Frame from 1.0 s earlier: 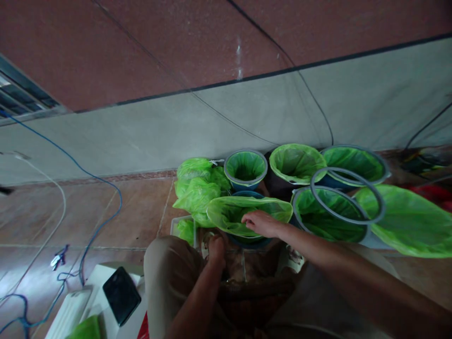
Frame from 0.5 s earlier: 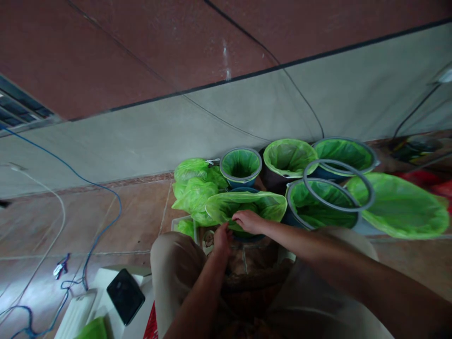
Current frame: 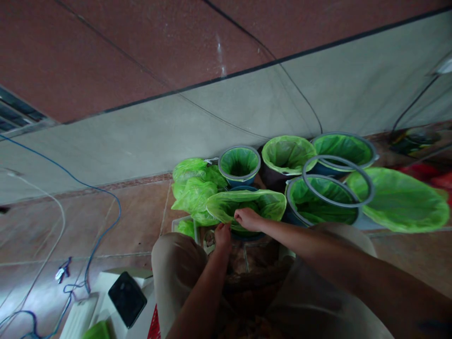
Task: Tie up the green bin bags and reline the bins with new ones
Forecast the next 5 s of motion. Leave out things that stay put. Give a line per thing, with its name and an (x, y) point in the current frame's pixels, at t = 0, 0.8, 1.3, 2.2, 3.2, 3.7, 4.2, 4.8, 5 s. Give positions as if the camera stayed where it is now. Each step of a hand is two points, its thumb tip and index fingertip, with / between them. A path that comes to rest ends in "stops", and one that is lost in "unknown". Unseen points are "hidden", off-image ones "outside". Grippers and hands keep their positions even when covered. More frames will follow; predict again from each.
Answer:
left hand: (232, 223)/(230, 227) (230, 222)/(230, 221) (233, 223)/(230, 224) (230, 209)/(233, 215) (229, 208)/(231, 214) (226, 196)/(231, 201) (246, 195)/(246, 198) (238, 186)/(241, 190) (239, 191)/(241, 189)
right hand: (237, 219)/(235, 221) (236, 224)/(234, 221) (230, 213)/(227, 211) unknown

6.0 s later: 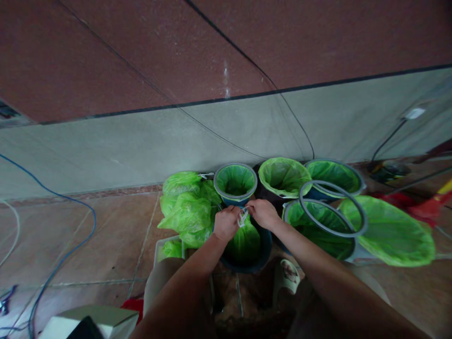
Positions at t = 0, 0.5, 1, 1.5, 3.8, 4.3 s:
left hand: (241, 215)/(240, 219) (237, 209)/(236, 214) (246, 214)/(241, 212) (253, 217)/(249, 222) (234, 210)/(238, 218) (242, 218)/(240, 210)
right hand: (249, 207)/(246, 213) (255, 204)/(249, 204) (248, 203)/(241, 203) (248, 207)/(244, 196) (244, 219)/(237, 221) (245, 221)/(240, 221)

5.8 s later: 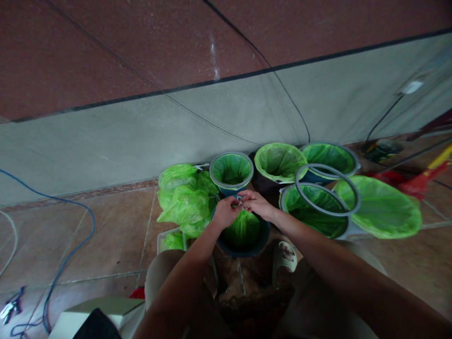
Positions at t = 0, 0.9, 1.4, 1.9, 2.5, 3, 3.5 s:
filled green drawstring bin bag: (243, 230) (240, 231) (240, 230) (237, 239) (199, 194) (120, 214) (152, 218)
left hand: (241, 207)/(241, 208) (236, 213)/(237, 216) unknown
right hand: (243, 206)/(237, 197) (243, 220)/(237, 200) (237, 198)/(238, 201) (238, 226)/(232, 209) (227, 180)/(228, 180) (142, 206)/(140, 207) (168, 215)/(165, 209)

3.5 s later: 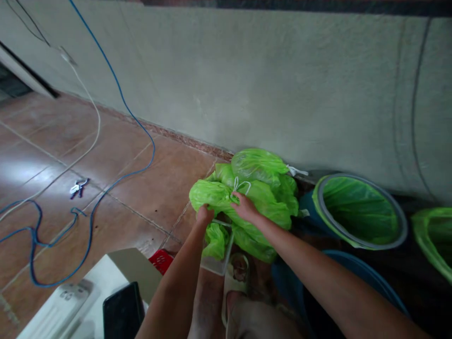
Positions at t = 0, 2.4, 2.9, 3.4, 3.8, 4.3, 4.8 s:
right hand: (232, 203)/(231, 193) outside unknown

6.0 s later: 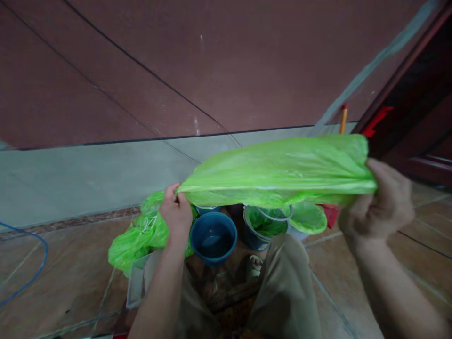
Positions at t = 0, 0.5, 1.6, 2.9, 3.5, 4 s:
empty green bin bag: (279, 173) (243, 218) (254, 231) (241, 227) (280, 232) (286, 274)
left hand: (185, 197)/(186, 189) (187, 203)/(188, 204) (237, 235)/(240, 248) (196, 215)/(194, 218) (219, 251)/(220, 246) (219, 287)/(223, 275)
right hand: (340, 192)/(336, 169) (283, 232)/(278, 224) (241, 248)/(239, 243) (295, 238)/(291, 231) unknown

